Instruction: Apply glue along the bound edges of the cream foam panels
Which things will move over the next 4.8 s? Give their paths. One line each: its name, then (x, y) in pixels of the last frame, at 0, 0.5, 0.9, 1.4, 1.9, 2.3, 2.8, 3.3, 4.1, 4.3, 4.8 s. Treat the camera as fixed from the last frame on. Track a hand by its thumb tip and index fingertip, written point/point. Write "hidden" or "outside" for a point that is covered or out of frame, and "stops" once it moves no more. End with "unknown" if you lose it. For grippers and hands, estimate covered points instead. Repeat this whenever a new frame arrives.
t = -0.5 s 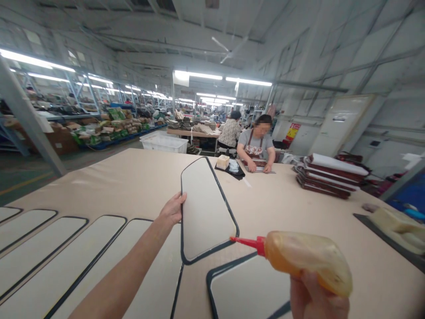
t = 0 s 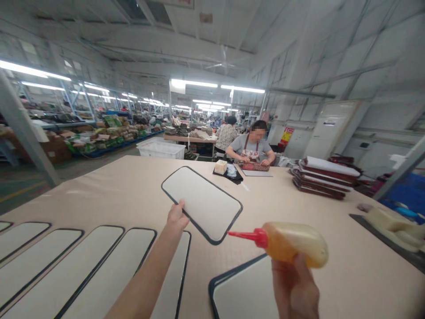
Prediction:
glue squeeze bottle with red nozzle: (291, 244) (254, 238) (266, 240) (281, 265) (312, 217) (323, 228) (334, 243) (335, 249) (317, 252) (306, 247) (284, 241)
cream foam panel with dark binding: (201, 203) (215, 209) (230, 216) (202, 236) (189, 256) (189, 267) (190, 276) (180, 271) (178, 261) (180, 259) (181, 258)
right hand: (296, 249)/(291, 236) (267, 239)/(256, 234) (278, 241)/(266, 236) (286, 258)/(272, 256) (322, 221)/(318, 208) (334, 233)/(328, 218) (347, 249)/(331, 221) (346, 256)/(334, 223) (319, 256)/(329, 248) (306, 249)/(316, 247) (285, 243)/(292, 241)

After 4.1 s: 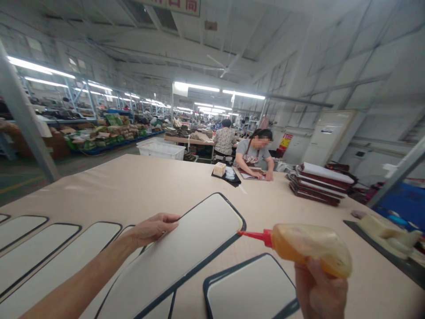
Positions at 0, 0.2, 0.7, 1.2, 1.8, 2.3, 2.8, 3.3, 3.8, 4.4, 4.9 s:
glue squeeze bottle with red nozzle: (305, 246) (296, 242) (276, 237) (265, 239) (257, 245) (250, 253) (240, 267) (239, 210) (242, 208) (256, 211) (255, 221)
cream foam panel with dark binding: (176, 253) (178, 252) (178, 251) (176, 254) (178, 249) (178, 237) (174, 238) (170, 239) (177, 235) (193, 240) (193, 249)
left hand: (183, 227)/(191, 225) (182, 227)/(189, 225) (181, 225)/(186, 223) (182, 224)/(185, 222) (182, 216)/(182, 218) (180, 210)/(179, 212) unknown
right hand: (308, 250)/(317, 243) (296, 243)/(305, 242) (277, 238)/(284, 236) (263, 243)/(270, 237) (257, 247)/(264, 231) (249, 257)/(257, 236) (245, 264)/(245, 252) (237, 213)/(249, 207) (238, 213)/(250, 208) (257, 217)/(264, 212) (257, 225)/(261, 219)

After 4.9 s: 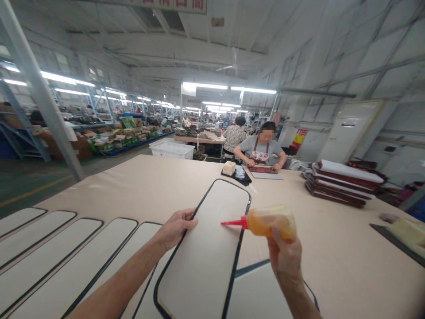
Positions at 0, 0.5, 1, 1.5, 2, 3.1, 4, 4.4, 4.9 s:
glue squeeze bottle with red nozzle: (269, 222) (265, 244) (260, 261) (295, 265) (337, 274) outside (404, 215) (384, 213) (384, 215)
cream foam panel with dark binding: (205, 248) (188, 215) (201, 259) (217, 279) outside stops
cream foam panel with dark binding: (258, 294) (258, 294) (258, 294) (258, 294) (258, 294) (290, 281) (357, 272) (335, 284) (339, 295)
left hand: (202, 222)/(206, 211) (174, 209)/(178, 201) (196, 246)/(199, 235) (207, 269)/(202, 251) (271, 287)/(263, 263) (290, 257)/(291, 254) (363, 253)/(354, 250) (349, 262)/(339, 258) (346, 266)/(340, 260)
right hand: (271, 227)/(275, 220) (273, 239)/(267, 238) (266, 258)/(262, 258) (301, 264)/(295, 262) (343, 277)/(332, 269) outside outside/(383, 197) (402, 213)/(363, 196) (400, 214)/(358, 193)

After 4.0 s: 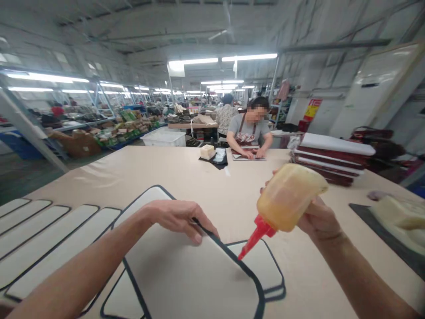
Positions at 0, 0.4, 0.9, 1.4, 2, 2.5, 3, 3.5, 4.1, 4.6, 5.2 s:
glue squeeze bottle with red nozzle: (287, 198) (226, 198) (218, 201) (247, 204) (261, 204) (252, 209) (246, 218) (239, 229) (256, 227) (252, 228) (237, 218)
cream foam panel with dark binding: (189, 270) hidden hidden hidden hidden hidden hidden outside outside (50, 311) (70, 302)
left hand: (203, 248)/(219, 242) (147, 262)/(176, 253) (128, 268)/(162, 256) (137, 270)/(169, 255) (124, 259)/(148, 252) (110, 257)/(137, 251) (104, 254)/(132, 244) (107, 244)/(134, 235) (121, 235)/(142, 222) (128, 233)/(145, 221) (130, 233)/(142, 227)
right hand: (303, 199)/(280, 175) (229, 198)/(224, 175) (219, 199)/(213, 172) (251, 199)/(238, 171) (266, 207)/(265, 184) (256, 216)/(259, 196) unknown

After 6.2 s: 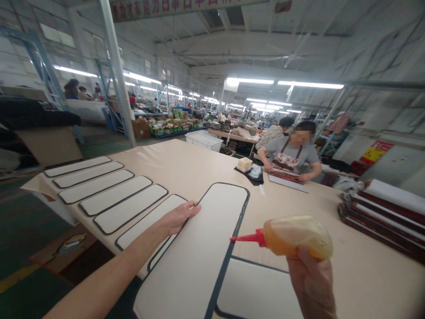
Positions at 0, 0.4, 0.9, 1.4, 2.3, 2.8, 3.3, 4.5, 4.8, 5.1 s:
glue squeeze bottle with red nozzle: (294, 237) (297, 241) (302, 248) (301, 255) (305, 269) (292, 241) (254, 228) (299, 220) (293, 204) (299, 211)
cream foam panel with dark binding: (198, 252) (201, 249) (207, 238) (208, 226) (214, 207) (214, 191) (227, 201) (177, 236) (174, 243) (174, 245)
left hand: (205, 207)/(202, 209) (209, 200)/(204, 203) (213, 195)/(208, 198) (209, 190)/(204, 193) (198, 188)/(200, 188) (193, 182)/(196, 181) (213, 212)/(210, 213) (189, 205)/(197, 205) (186, 213)/(191, 216) (185, 215)/(193, 213)
right hand: (298, 239)/(301, 228) (301, 244)/(301, 232) (308, 253)/(304, 233) (308, 259)/(303, 242) (297, 274)/(317, 271) (296, 248)/(296, 236) (265, 232)/(254, 226) (311, 224)/(298, 213) (303, 206)/(301, 194) (308, 214)/(304, 201)

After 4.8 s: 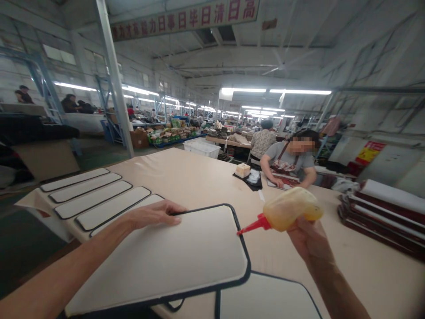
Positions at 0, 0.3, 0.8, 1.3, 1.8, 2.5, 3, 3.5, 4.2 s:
glue squeeze bottle with red nozzle: (289, 209) (294, 216) (307, 226) (314, 232) (309, 238) (288, 235) (283, 240) (278, 250) (261, 279)
cream foam panel with dark binding: (173, 255) (173, 257) (175, 256) (176, 255) (187, 249) (188, 249) (189, 249) (194, 248) (192, 230)
left hand: (184, 223)/(190, 226) (183, 225)/(192, 223) (183, 224)/(190, 217) (187, 223)/(197, 217) (191, 223)/(199, 217) (193, 217)/(197, 216) (195, 212)/(198, 214) (197, 207)/(197, 209) (193, 198)/(191, 201)
right hand: (298, 211)/(296, 198) (303, 218)/(299, 205) (317, 229)/(308, 211) (320, 237)/(321, 225) (310, 239)/(318, 233) (289, 237)/(294, 230) (282, 242)/(287, 230) (278, 250)/(282, 232) (270, 270)/(266, 250)

